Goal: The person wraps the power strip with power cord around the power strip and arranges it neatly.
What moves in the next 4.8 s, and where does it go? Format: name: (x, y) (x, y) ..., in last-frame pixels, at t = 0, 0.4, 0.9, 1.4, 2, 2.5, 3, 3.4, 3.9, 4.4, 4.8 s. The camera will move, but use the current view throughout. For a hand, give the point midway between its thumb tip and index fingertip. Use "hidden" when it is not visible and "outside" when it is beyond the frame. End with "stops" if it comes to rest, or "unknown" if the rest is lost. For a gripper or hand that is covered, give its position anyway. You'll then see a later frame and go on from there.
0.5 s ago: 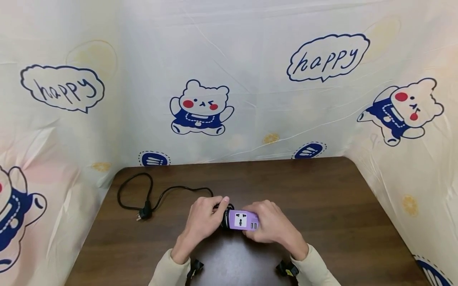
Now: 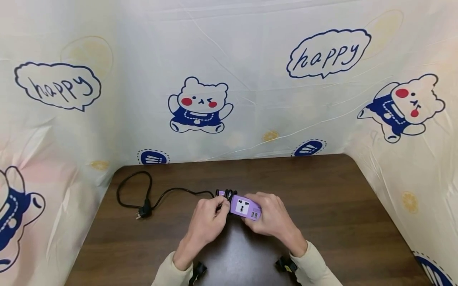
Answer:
purple power strip with black cord: (238, 205) (240, 201) (244, 197) (248, 193) (255, 187) (259, 186) (260, 186) (258, 189) (254, 198) stops
left hand: (221, 208) (223, 209) (231, 207) (233, 211) (232, 214) (229, 215) (231, 215) (231, 215) (226, 216) (222, 210) (219, 207)
right hand: (238, 210) (240, 207) (241, 204) (247, 201) (254, 196) (257, 196) (260, 196) (259, 198) (255, 207) stops

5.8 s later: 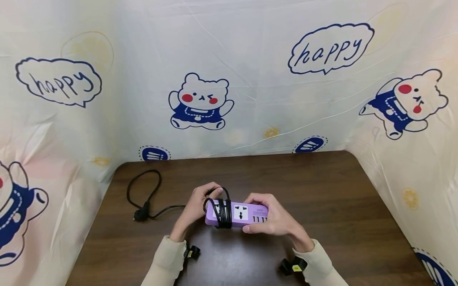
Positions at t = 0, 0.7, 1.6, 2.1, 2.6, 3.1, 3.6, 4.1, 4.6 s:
purple power strip with black cord: (237, 214) (232, 221) (235, 211) (240, 205) (244, 197) (248, 189) (255, 183) stops
left hand: (216, 192) (212, 190) (216, 197) (223, 203) (230, 203) (229, 205) (231, 207) (235, 206) (235, 207)
right hand: (236, 222) (230, 228) (233, 218) (237, 211) (241, 203) (246, 196) (251, 190) (257, 187) (255, 189)

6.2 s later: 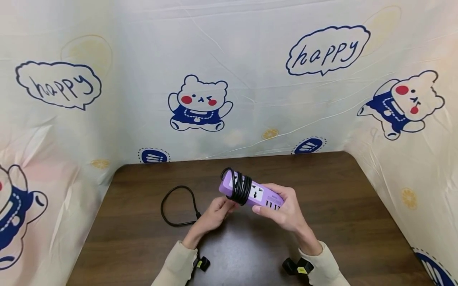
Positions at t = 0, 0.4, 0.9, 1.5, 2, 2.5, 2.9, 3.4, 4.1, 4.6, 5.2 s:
purple power strip with black cord: (251, 192) (244, 202) (236, 218) (239, 220) (239, 221) (236, 222) (233, 215) (238, 207) (243, 196) (252, 187) (253, 185)
left hand: (228, 206) (220, 203) (222, 205) (217, 202) (215, 202) (216, 204) (218, 201) (224, 201) (226, 204) (232, 211) (232, 211)
right hand: (249, 199) (241, 209) (234, 225) (236, 226) (237, 228) (234, 229) (233, 222) (235, 213) (241, 202) (249, 194) (250, 192)

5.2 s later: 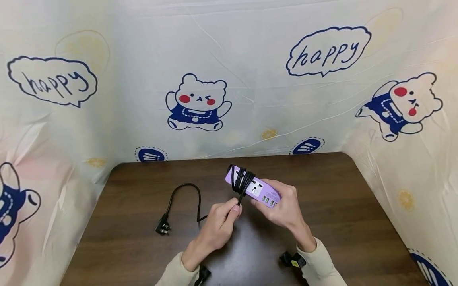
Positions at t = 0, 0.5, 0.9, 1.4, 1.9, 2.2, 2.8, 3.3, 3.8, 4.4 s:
purple power strip with black cord: (252, 186) (254, 186) (257, 185) (264, 181) (261, 184) (256, 190) (245, 200) (236, 213) stops
left hand: (230, 212) (234, 216) (235, 215) (232, 213) (224, 214) (224, 213) (221, 203) (222, 199) (220, 192) (223, 195)
right hand: (249, 193) (250, 192) (252, 192) (261, 188) (259, 193) (255, 197) (242, 207) (234, 219) (230, 222) (232, 223)

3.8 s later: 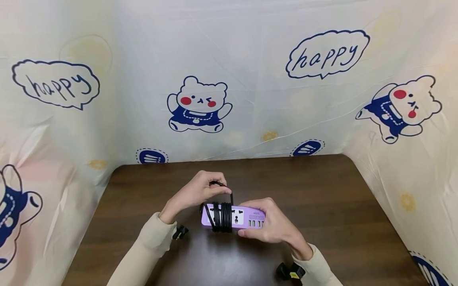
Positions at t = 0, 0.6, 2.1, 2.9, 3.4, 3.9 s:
purple power strip with black cord: (233, 218) (236, 217) (238, 202) (250, 190) stops
left hand: (221, 193) (223, 196) (229, 206) (223, 222) (226, 227) (226, 228)
right hand: (230, 224) (232, 225) (235, 209) (245, 197) stops

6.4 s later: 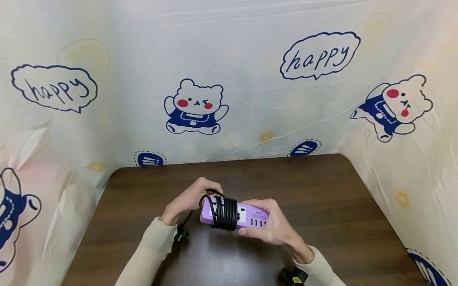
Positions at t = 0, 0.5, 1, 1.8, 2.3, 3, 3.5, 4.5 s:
purple power strip with black cord: (235, 214) (233, 219) (231, 218) (230, 218) (231, 210) (234, 204) (233, 201) (237, 193)
left hand: (217, 200) (219, 196) (217, 191) (217, 193) (219, 197) (224, 204) (225, 205) (224, 219)
right hand: (231, 221) (230, 225) (228, 224) (227, 224) (229, 217) (230, 210) (231, 208) (233, 201)

